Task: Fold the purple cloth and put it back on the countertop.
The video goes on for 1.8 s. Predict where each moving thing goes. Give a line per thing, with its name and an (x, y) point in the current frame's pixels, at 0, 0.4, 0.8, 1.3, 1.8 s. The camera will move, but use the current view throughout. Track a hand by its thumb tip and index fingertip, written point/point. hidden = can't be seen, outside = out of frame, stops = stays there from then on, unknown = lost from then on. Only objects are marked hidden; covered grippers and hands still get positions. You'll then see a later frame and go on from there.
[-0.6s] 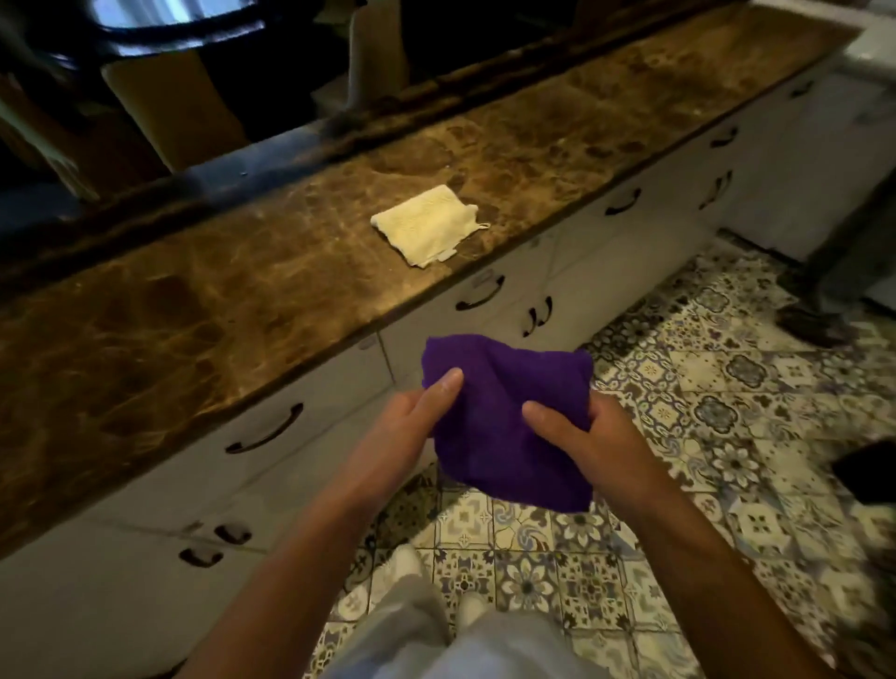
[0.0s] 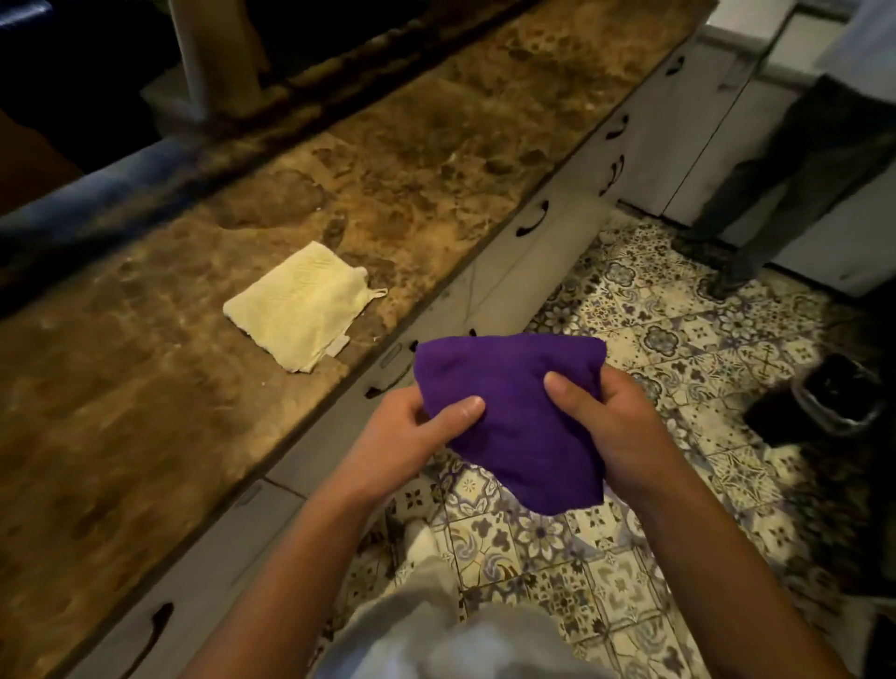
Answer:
purple cloth: (518, 413) (439, 265) (421, 208) (385, 223) (393, 231)
left hand: (478, 395)/(493, 395) (409, 236)/(429, 243) (397, 204)/(413, 227) (359, 235)/(370, 243) (367, 237)/(365, 257)
right hand: (537, 379)/(523, 361) (479, 240)/(457, 238) (436, 166)/(420, 178) (390, 194)/(389, 199) (402, 204)/(416, 207)

